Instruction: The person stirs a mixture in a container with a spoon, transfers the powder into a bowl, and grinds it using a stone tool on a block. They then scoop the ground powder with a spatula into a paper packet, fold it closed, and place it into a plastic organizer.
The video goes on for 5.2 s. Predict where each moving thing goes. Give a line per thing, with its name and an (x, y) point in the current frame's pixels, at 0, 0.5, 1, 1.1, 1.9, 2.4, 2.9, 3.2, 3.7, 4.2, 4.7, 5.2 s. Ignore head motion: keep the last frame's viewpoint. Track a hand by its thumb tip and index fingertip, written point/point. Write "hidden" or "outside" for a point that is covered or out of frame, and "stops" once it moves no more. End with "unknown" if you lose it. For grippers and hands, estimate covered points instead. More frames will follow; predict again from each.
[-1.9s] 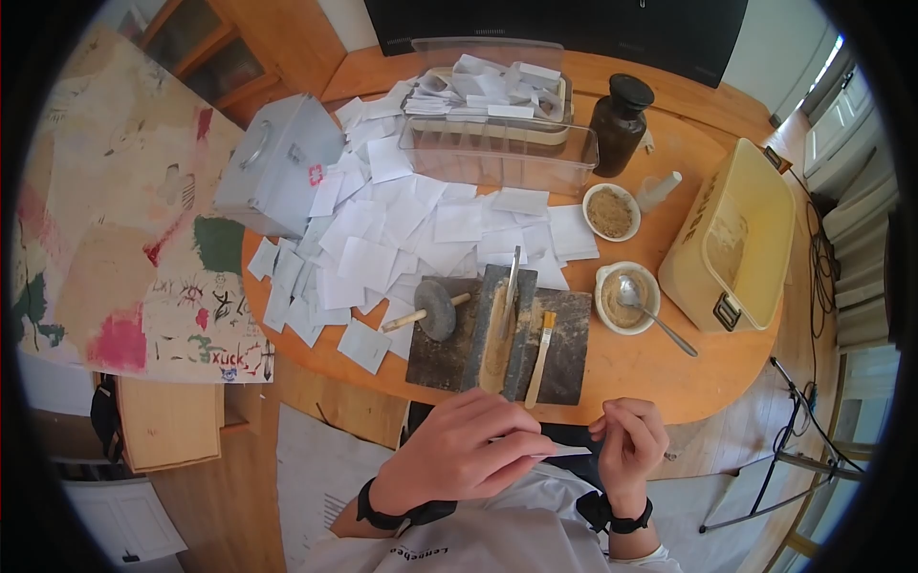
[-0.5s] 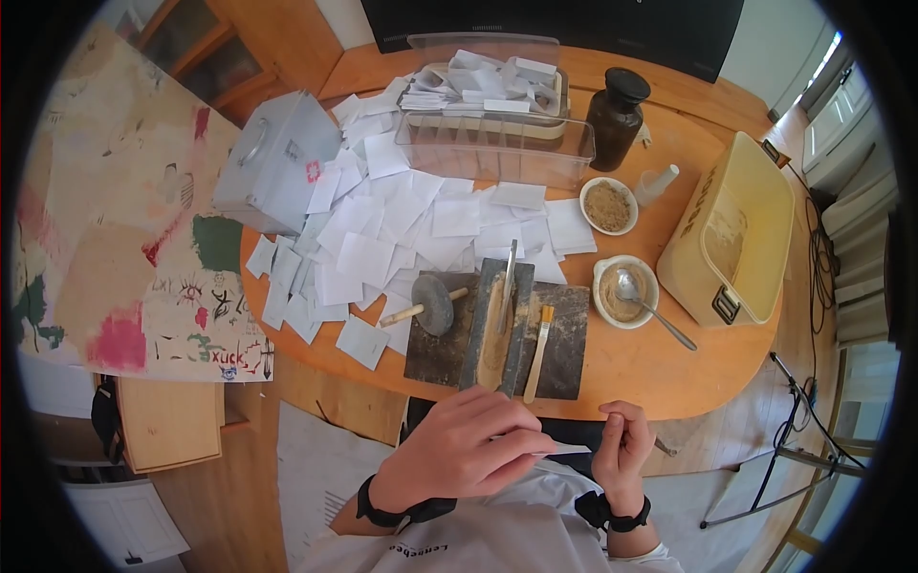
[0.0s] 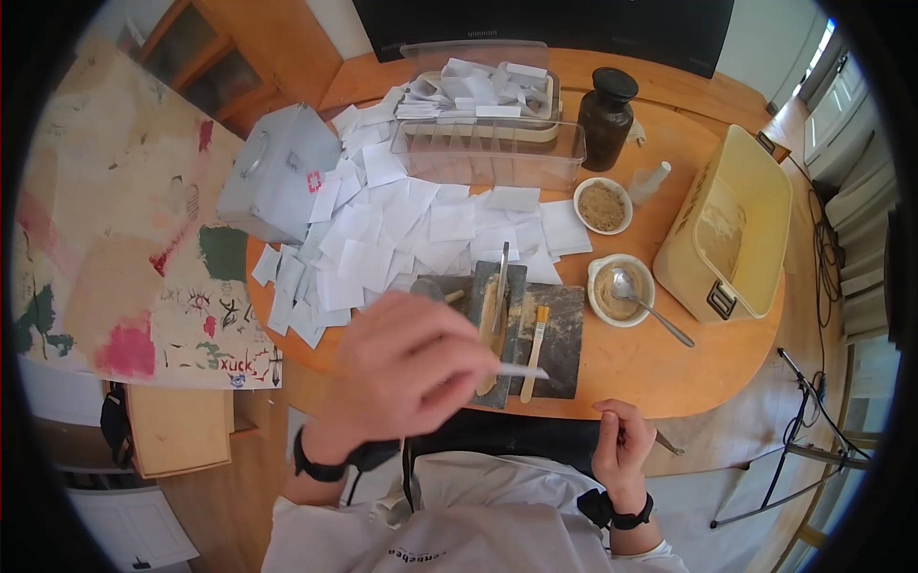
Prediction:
white paper packet: (519, 371) (567, 127) (572, 151) (569, 155) (563, 151) stops
white paper packet: hidden hidden hidden hidden hidden hidden hidden hidden (385, 193) (373, 208) (382, 230) (392, 233)
thin metal spatula: (502, 285) (502, 285) (502, 285) (502, 285) (502, 285) (502, 285) (499, 294) (497, 292) (485, 310) (484, 320) (486, 323) (502, 292)
left hand: (469, 355)/(482, 356) (553, 107)/(554, 106) (564, 143)/(565, 145) (566, 146)/(564, 147) (498, 190)/(507, 168) (375, 236)/(373, 210) (401, 239)/(384, 201) (404, 240)/(386, 197) (397, 223)/(379, 168) (370, 199)/(347, 177) (352, 232)/(387, 208) (369, 248)/(406, 222)
right hand: (611, 407)/(600, 406) (636, 431)/(632, 428) (654, 427)/(651, 424) (654, 425)/(651, 423) (589, 425)/(578, 426) (542, 295)/(542, 271) (498, 253)/(507, 243) (495, 257)/(502, 251) (496, 295)/(491, 287) (497, 302)/(492, 295) (503, 309)/(498, 302) (523, 277)/(518, 266)

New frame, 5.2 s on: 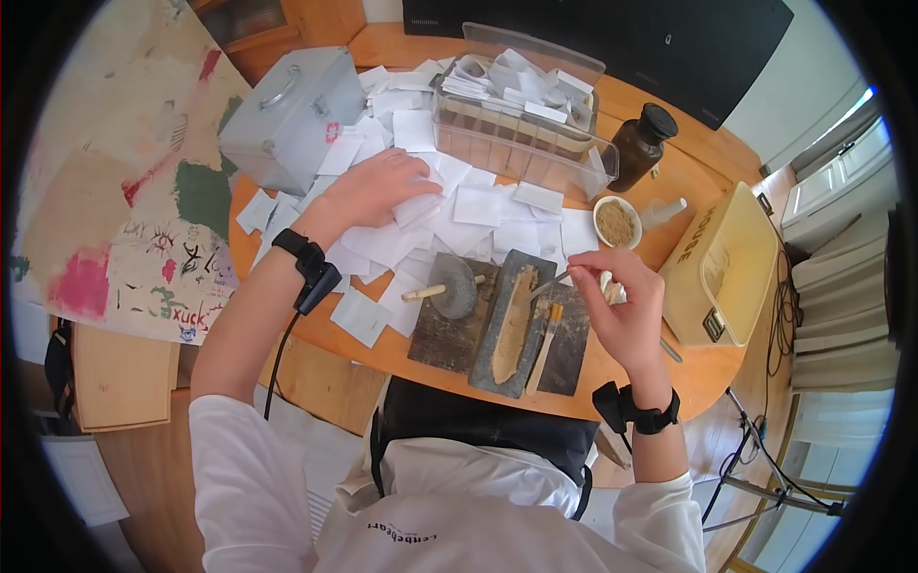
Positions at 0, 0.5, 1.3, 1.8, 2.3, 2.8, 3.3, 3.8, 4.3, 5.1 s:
white paper packet: (417, 203) (419, 192) (432, 265) (478, 273) (481, 283) (492, 269) (498, 278) (498, 287) (472, 271) (433, 369)
thin metal spatula: (548, 284) (551, 262) (533, 280) hidden hidden hidden hidden hidden (531, 279) (529, 297)
left hand: (388, 214)/(435, 195) (410, 226)/(430, 171) (419, 301)/(445, 215) (466, 306)/(501, 232) (473, 322)/(511, 244) (496, 320)/(513, 226) (498, 318)/(500, 232) (489, 321)/(514, 239) (457, 317)/(472, 235) (434, 398)/(411, 329)
right hand: (576, 273)/(576, 262) (579, 245)/(579, 234) (559, 263)/(551, 240) (551, 298)/(527, 278) (549, 301)/(515, 279) (542, 289)/(525, 256) (546, 291)/(529, 269) (546, 304)/(521, 280) (550, 279)/(536, 248) (551, 260)/(546, 253)

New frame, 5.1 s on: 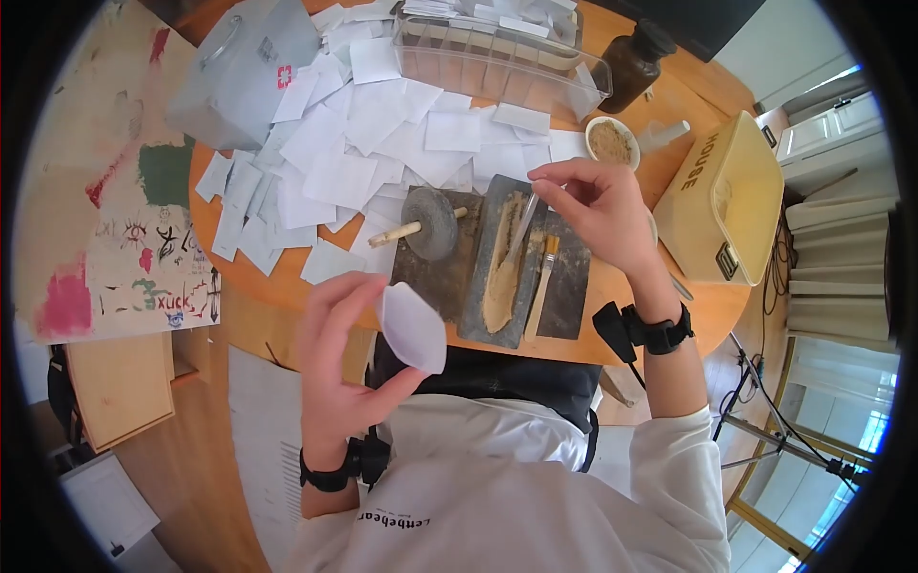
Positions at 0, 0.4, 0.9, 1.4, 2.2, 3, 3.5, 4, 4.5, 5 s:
white paper packet: (412, 328) (438, 309) (482, 274) (411, 253) (293, 284) (342, 284) (453, 287) (488, 272) (351, 256) (357, 269)
thin metal spatula: (521, 229) (530, 221) (532, 207) (578, 193) (519, 242) (523, 235) (545, 216) (517, 223) (580, 189) (523, 229)
left hand: (418, 361)/(377, 283) (437, 345)/(416, 274) (475, 308)/(460, 235) (433, 293)/(368, 229) (317, 302)/(246, 252) (380, 319)/(308, 256) (450, 322)/(431, 251) (487, 306)/(465, 232) (406, 289)/(332, 233) (390, 303)/(325, 245)
right hand: (544, 185)/(537, 177) (552, 178)/(545, 172) (571, 149)/(563, 142) (650, 181)/(658, 160) (540, 196)/(535, 186) (547, 193)/(543, 185) (575, 169)/(569, 160) (554, 183)/(550, 166) (637, 169)/(641, 158) (549, 189)/(545, 181)

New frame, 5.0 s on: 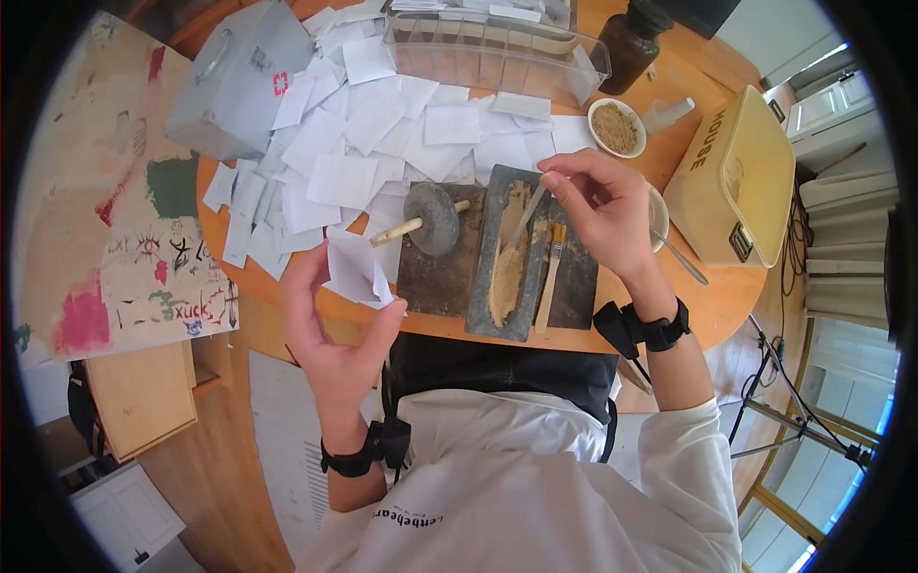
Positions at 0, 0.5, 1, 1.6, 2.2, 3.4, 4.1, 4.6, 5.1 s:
white paper packet: (357, 269) (424, 281) (473, 281) (456, 288) (383, 261) (437, 247) (489, 218) (517, 276) (530, 291)
thin metal spatula: (525, 219) (527, 225) (533, 198) (591, 267) (536, 200) (596, 202) (545, 207) (514, 210) (514, 210)
left hand: (392, 302)/(324, 248) (437, 317)/(396, 252) (475, 316)/(455, 247) (469, 313)/(421, 245) (430, 296)/(356, 232) (461, 285)/(410, 219) (511, 263)/(446, 181) (531, 258)/(514, 213) (535, 265)/(519, 233)
right hand: (548, 176)/(544, 168) (546, 179)/(541, 172) (573, 132)/(565, 121) (662, 271)/(682, 266) (564, 173)/(562, 160) (660, 199)/(674, 187) (552, 249)/(557, 181) (556, 265)/(534, 228) (556, 286)/(544, 251)

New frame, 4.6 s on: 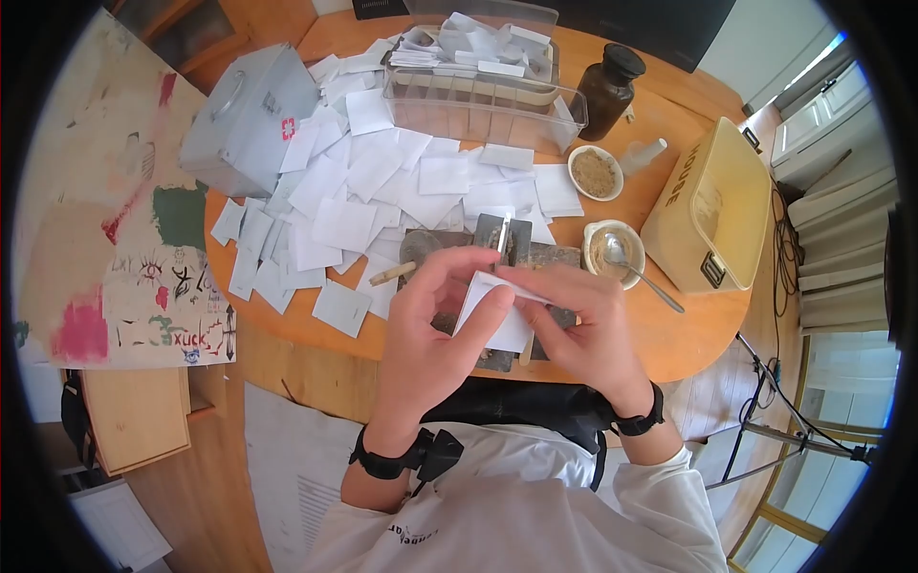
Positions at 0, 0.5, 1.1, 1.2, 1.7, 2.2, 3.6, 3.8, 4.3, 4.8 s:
white paper packet: (498, 311) (510, 323) (562, 87) (561, 96) (556, 112) (555, 114) hidden (561, 114) stops
left hand: (505, 293)/(492, 255) (510, 300)/(496, 273) (319, 325)/(316, 315) (300, 330)/(292, 320) (279, 331)/(265, 313) (295, 305)/(285, 286) (302, 216)/(295, 193) (321, 211)/(311, 181) (325, 178)/(329, 145) (378, 266)/(378, 216)
right hand: (530, 299)/(509, 268) (529, 316)/(517, 287) (577, 71)/(575, 66) (577, 85)/(574, 81) (576, 107)/(571, 104) (566, 91)/(563, 90) (420, 59)/(414, 54) (439, 80)/(429, 71) (510, 161)/(498, 160) (525, 175)/(517, 165)

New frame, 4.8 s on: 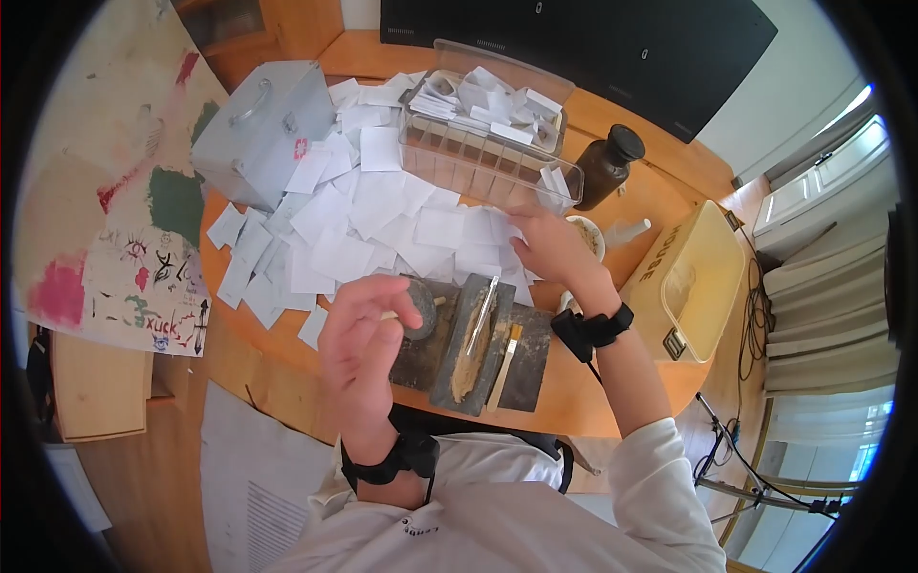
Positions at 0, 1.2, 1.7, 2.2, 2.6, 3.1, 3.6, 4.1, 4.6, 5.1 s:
white paper packet with powder stain: hidden (417, 323) (402, 304) (392, 302) (433, 306) (414, 314) (446, 303) (441, 326) (439, 319) (445, 316)
left hand: (393, 323)/(396, 279) (427, 304)/(437, 250) (410, 278)/(398, 236) (450, 288)/(401, 234) (485, 310)/(464, 260) (493, 348)/(432, 241) (359, 258)/(424, 245) (435, 243)/(506, 314) (449, 270)/(493, 314) (461, 269)/(508, 307)
right hand: (517, 240)/(511, 229) (479, 352)/(491, 327) (494, 319)/(499, 303) (542, 302)/(543, 291) (537, 309)/(538, 296) (479, 326)/(491, 309) (521, 296)/(533, 284) (518, 306)/(516, 283) (526, 294)/(524, 279) (537, 277)/(530, 262)

